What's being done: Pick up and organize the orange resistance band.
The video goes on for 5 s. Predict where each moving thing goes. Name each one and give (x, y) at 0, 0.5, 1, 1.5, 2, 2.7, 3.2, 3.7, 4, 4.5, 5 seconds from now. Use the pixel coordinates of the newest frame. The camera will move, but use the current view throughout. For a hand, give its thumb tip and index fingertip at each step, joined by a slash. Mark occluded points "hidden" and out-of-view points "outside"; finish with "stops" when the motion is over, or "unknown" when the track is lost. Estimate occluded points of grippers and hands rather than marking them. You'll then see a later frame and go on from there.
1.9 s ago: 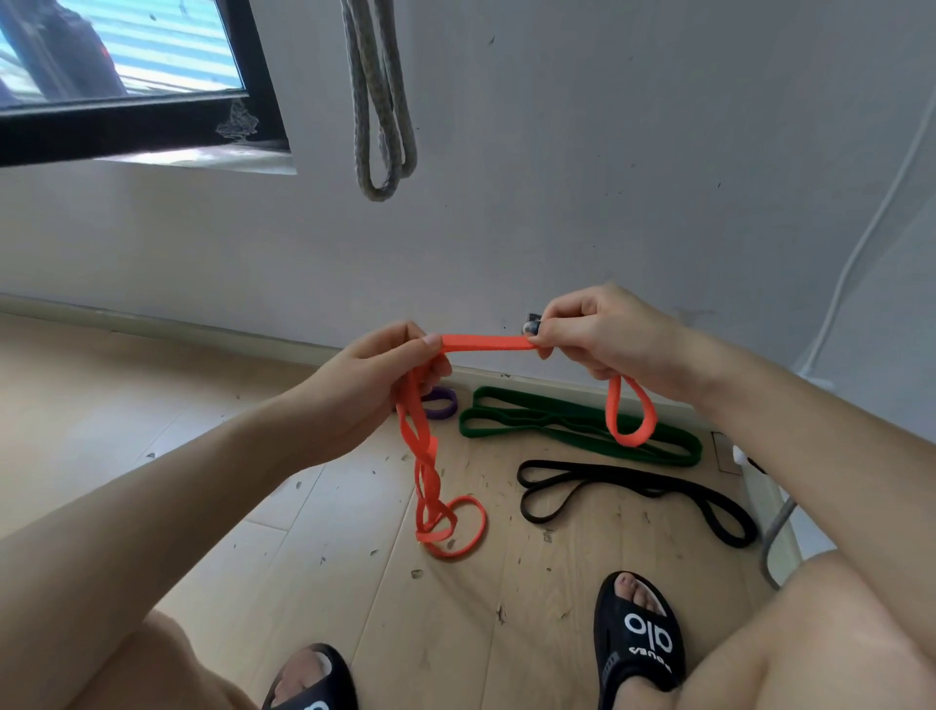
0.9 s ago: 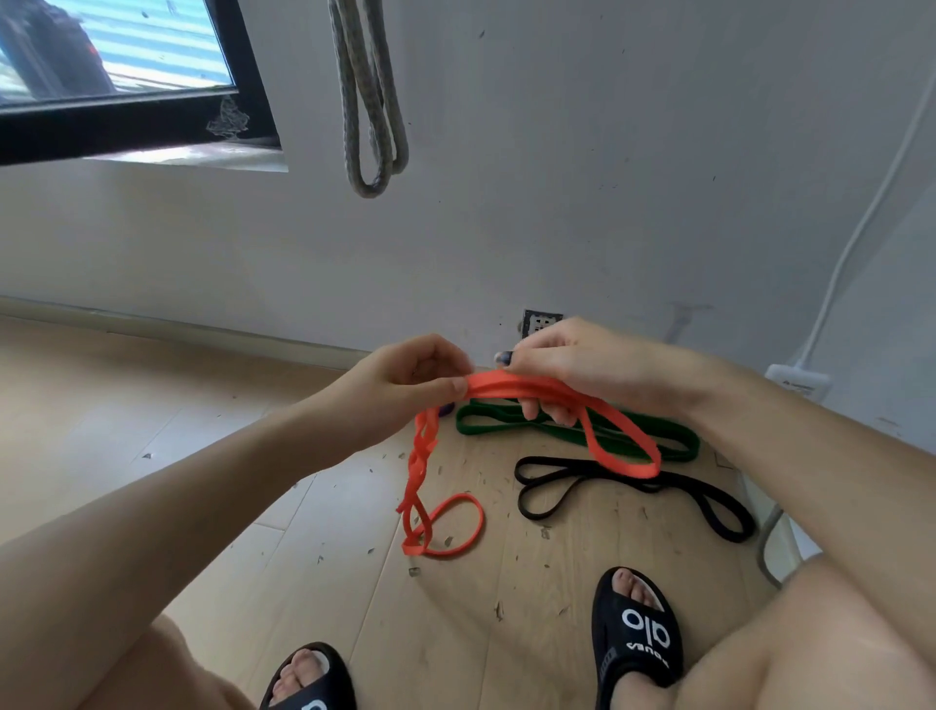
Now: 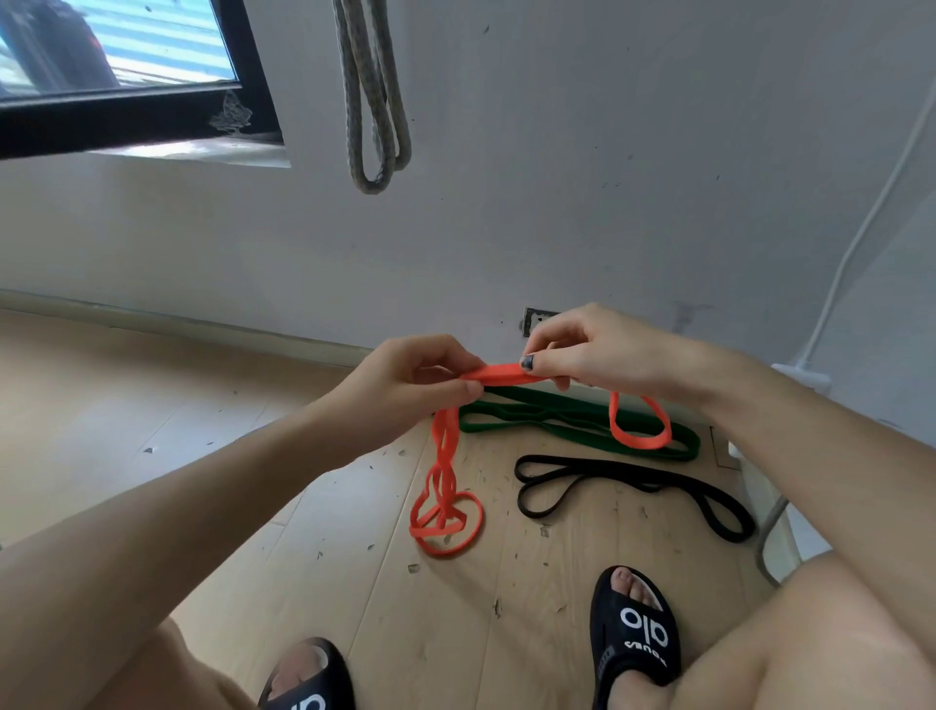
orange resistance band: (445, 436) (430, 459) (437, 403) (413, 389) (459, 425) (434, 441) (418, 453) (411, 473) (405, 471) (437, 442) (418, 431)
left hand: (475, 386)/(484, 381) (454, 402)/(462, 392) (424, 425)/(424, 411) (386, 400)/(391, 398) (388, 411)/(387, 405) (460, 371)/(462, 379) (463, 393)/(461, 390) (441, 441)/(449, 427) (468, 399)/(463, 396) (462, 385)/(480, 390) (462, 368)/(487, 381)
right hand: (519, 358)/(524, 379) (498, 363)/(502, 375) (493, 345)/(503, 357) (530, 320)/(536, 336) (528, 311)/(527, 323) (501, 337)/(498, 344) (489, 364)/(496, 379) (509, 336)/(538, 373) (529, 331)/(552, 375) (530, 329)/(553, 369) (502, 338)/(518, 386)

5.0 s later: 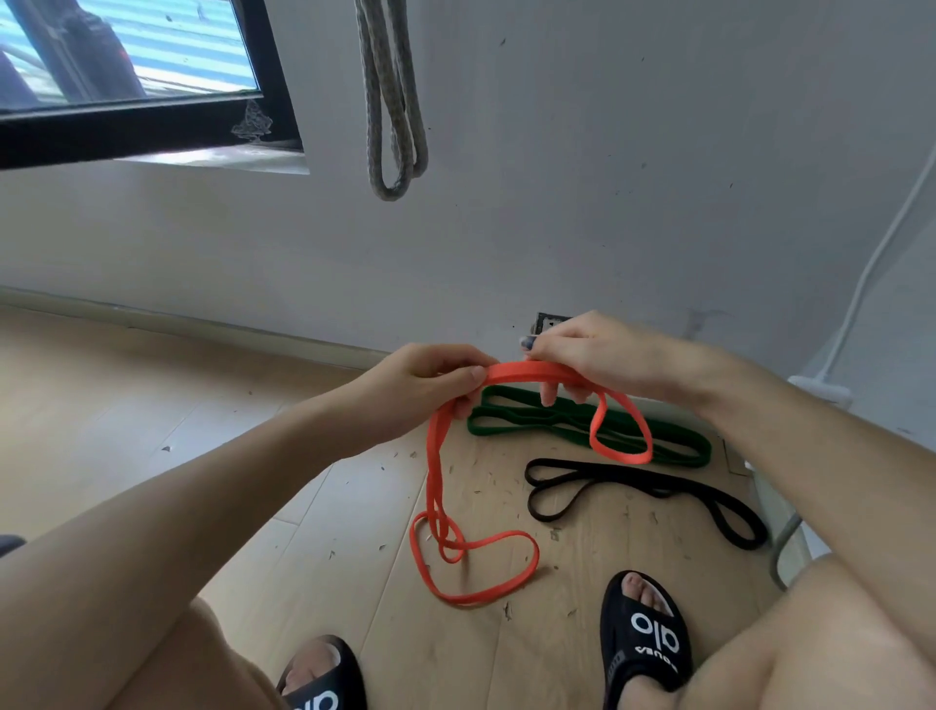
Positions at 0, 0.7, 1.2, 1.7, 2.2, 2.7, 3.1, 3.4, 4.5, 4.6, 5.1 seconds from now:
orange resistance band: (436, 432) (444, 454) (455, 413) (455, 417) (473, 444) (442, 428) (459, 445) (437, 423) (471, 397) (466, 404) (495, 415)
left hand: (479, 371)/(504, 384) (492, 402)/(488, 410) (483, 362)/(498, 375) (493, 375)/(505, 379) (499, 405)/(500, 404) (490, 371)/(498, 382) (511, 382)/(508, 395) (486, 376)/(473, 412) (494, 411)/(477, 420) (493, 425)/(482, 410) (510, 417)/(503, 403)
right hand: (519, 343)/(534, 390) (569, 316)/(594, 356) (584, 330)/(605, 369) (556, 328)/(565, 371) (530, 358)/(564, 387) (532, 359)/(554, 386) (503, 360)/(522, 398) (520, 362)/(553, 393) (513, 376)/(521, 400) (513, 375)/(519, 401) (518, 368)/(524, 395)

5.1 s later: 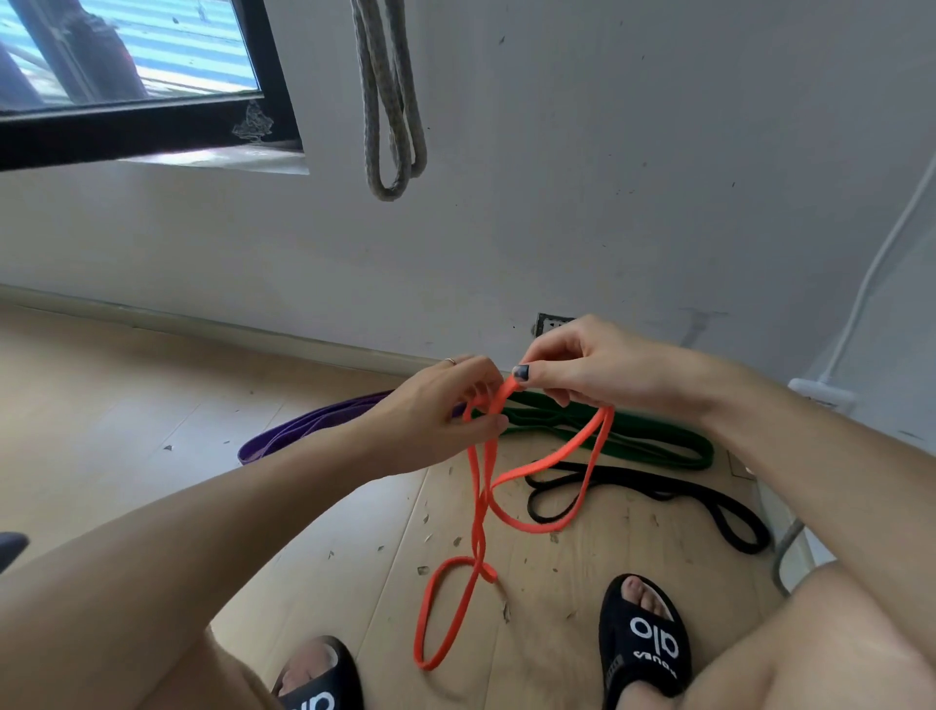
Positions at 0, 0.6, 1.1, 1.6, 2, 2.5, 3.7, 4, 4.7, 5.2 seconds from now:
orange resistance band: (490, 417) (477, 422) (468, 428) (488, 388) (496, 391) (483, 389) (503, 386) (503, 379) (507, 356) (503, 391)
left hand: (505, 419)/(498, 405) (500, 389)/(495, 375) (494, 403)/(496, 398) (484, 399)/(486, 401) (482, 401)/(484, 407) (456, 386)/(467, 415) (494, 405)/(477, 421) (488, 405)/(474, 417) (461, 376)/(459, 371) (496, 425)/(491, 404)
right hand: (512, 370)/(518, 396) (542, 370)/(552, 392) (529, 374)/(545, 406) (511, 391)/(521, 421) (504, 374)/(523, 415) (531, 353)/(552, 382) (540, 345)/(561, 377) (548, 332)/(567, 364) (537, 347)/(535, 379) (509, 362)/(536, 399)

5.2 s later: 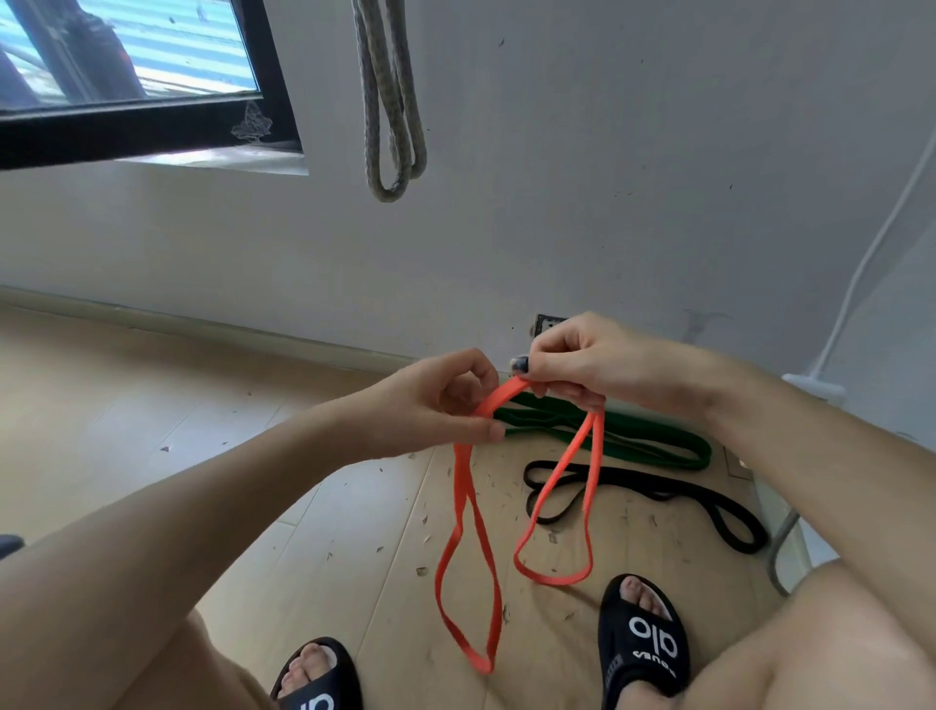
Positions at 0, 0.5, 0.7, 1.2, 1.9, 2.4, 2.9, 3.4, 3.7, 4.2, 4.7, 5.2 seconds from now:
orange resistance band: (505, 392) (501, 395) (504, 389) (514, 379) (511, 382) (509, 367) (501, 385) (514, 376) (530, 397) (501, 381) (492, 389) (496, 376)
left hand: (498, 426)/(492, 405) (496, 414)/(494, 398) (470, 422)/(469, 412) (458, 453)/(469, 442) (501, 380)/(509, 392) (480, 376)/(491, 397) (476, 381)/(490, 392) (454, 380)/(459, 415) (481, 374)/(486, 407) (482, 403)/(480, 391) (479, 413)/(458, 413) (454, 407)/(437, 396)
right hand: (511, 364)/(538, 400) (512, 375)/(537, 413) (521, 374)/(549, 408) (524, 362)/(544, 396) (516, 366)/(536, 402) (525, 352)/(545, 389) (500, 364)/(520, 402) (523, 356)/(540, 397) (493, 374)/(513, 413) (508, 361)/(529, 398) (501, 371)/(525, 404) (506, 358)/(531, 392)

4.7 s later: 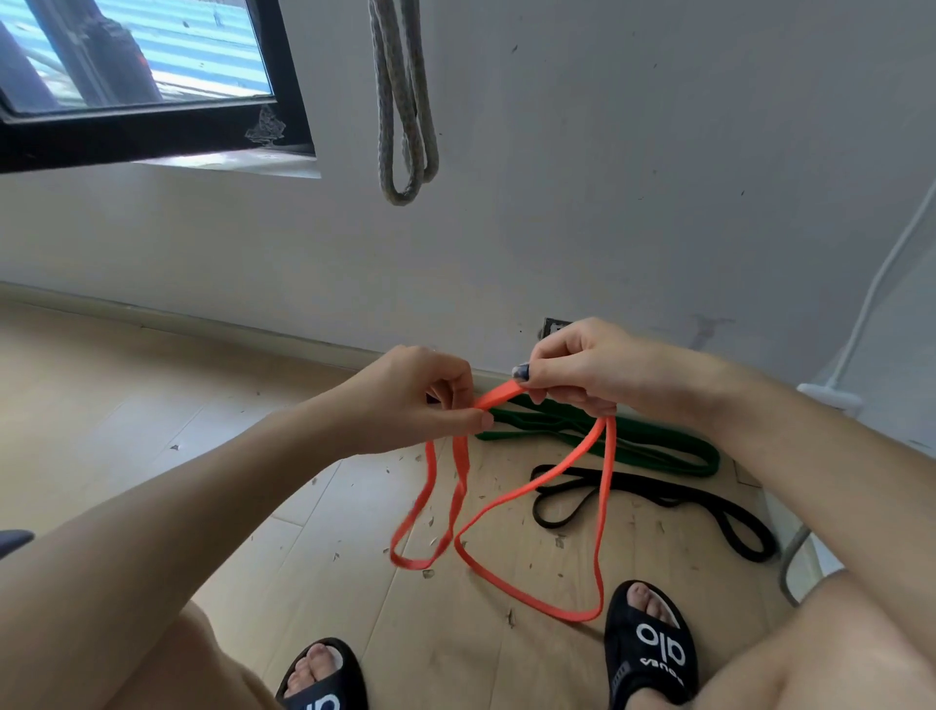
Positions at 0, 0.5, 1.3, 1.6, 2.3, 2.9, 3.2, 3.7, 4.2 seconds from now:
orange resistance band: (505, 392) (508, 380) (517, 381) (550, 404) (587, 456) (590, 463) (602, 455) (569, 482) (617, 486)
left hand: (491, 415)/(470, 416) (466, 410)/(449, 398) (465, 388)/(465, 396) (483, 388)/(492, 394) (469, 387)/(487, 410) (445, 415)/(462, 437) (432, 411)/(449, 429) (488, 415)/(502, 436) (467, 425)/(475, 447)
right hand: (514, 375)/(538, 408) (519, 362)/(544, 395) (530, 365)/(553, 399) (496, 379)/(518, 418) (498, 382)/(522, 419) (533, 367)/(557, 400) (542, 380)/(567, 412) (485, 403)/(509, 436) (524, 383)/(538, 419)

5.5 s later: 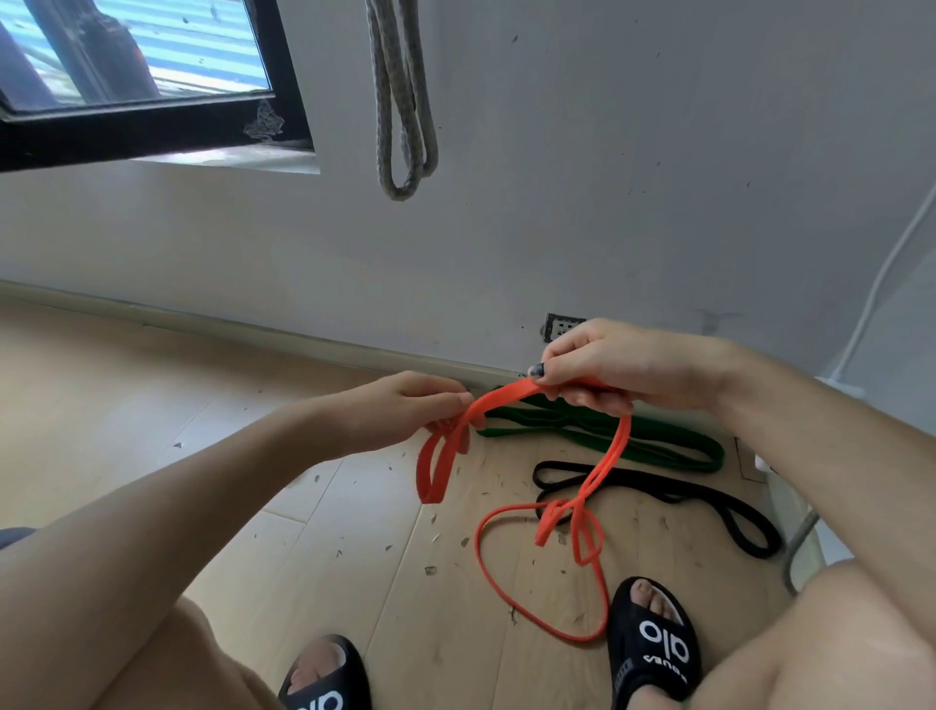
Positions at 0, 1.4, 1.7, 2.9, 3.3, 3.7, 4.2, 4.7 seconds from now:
orange resistance band: (585, 495) (627, 484) (623, 486) (586, 484) (574, 457) (548, 489) (572, 446) (544, 444)
left hand: (468, 396)/(483, 428) (429, 404)/(409, 401) (412, 385)/(426, 386) (469, 375)/(471, 385) (422, 393)/(418, 408) (487, 404)/(476, 406) (436, 361)/(432, 373) (458, 411)/(459, 402)
right hand: (534, 376)/(553, 403) (564, 349)/(575, 375) (570, 347)/(578, 371) (530, 412)/(523, 405) (525, 381)/(529, 384) (491, 402)/(490, 393) (524, 399)/(516, 387) (493, 395)/(490, 389)

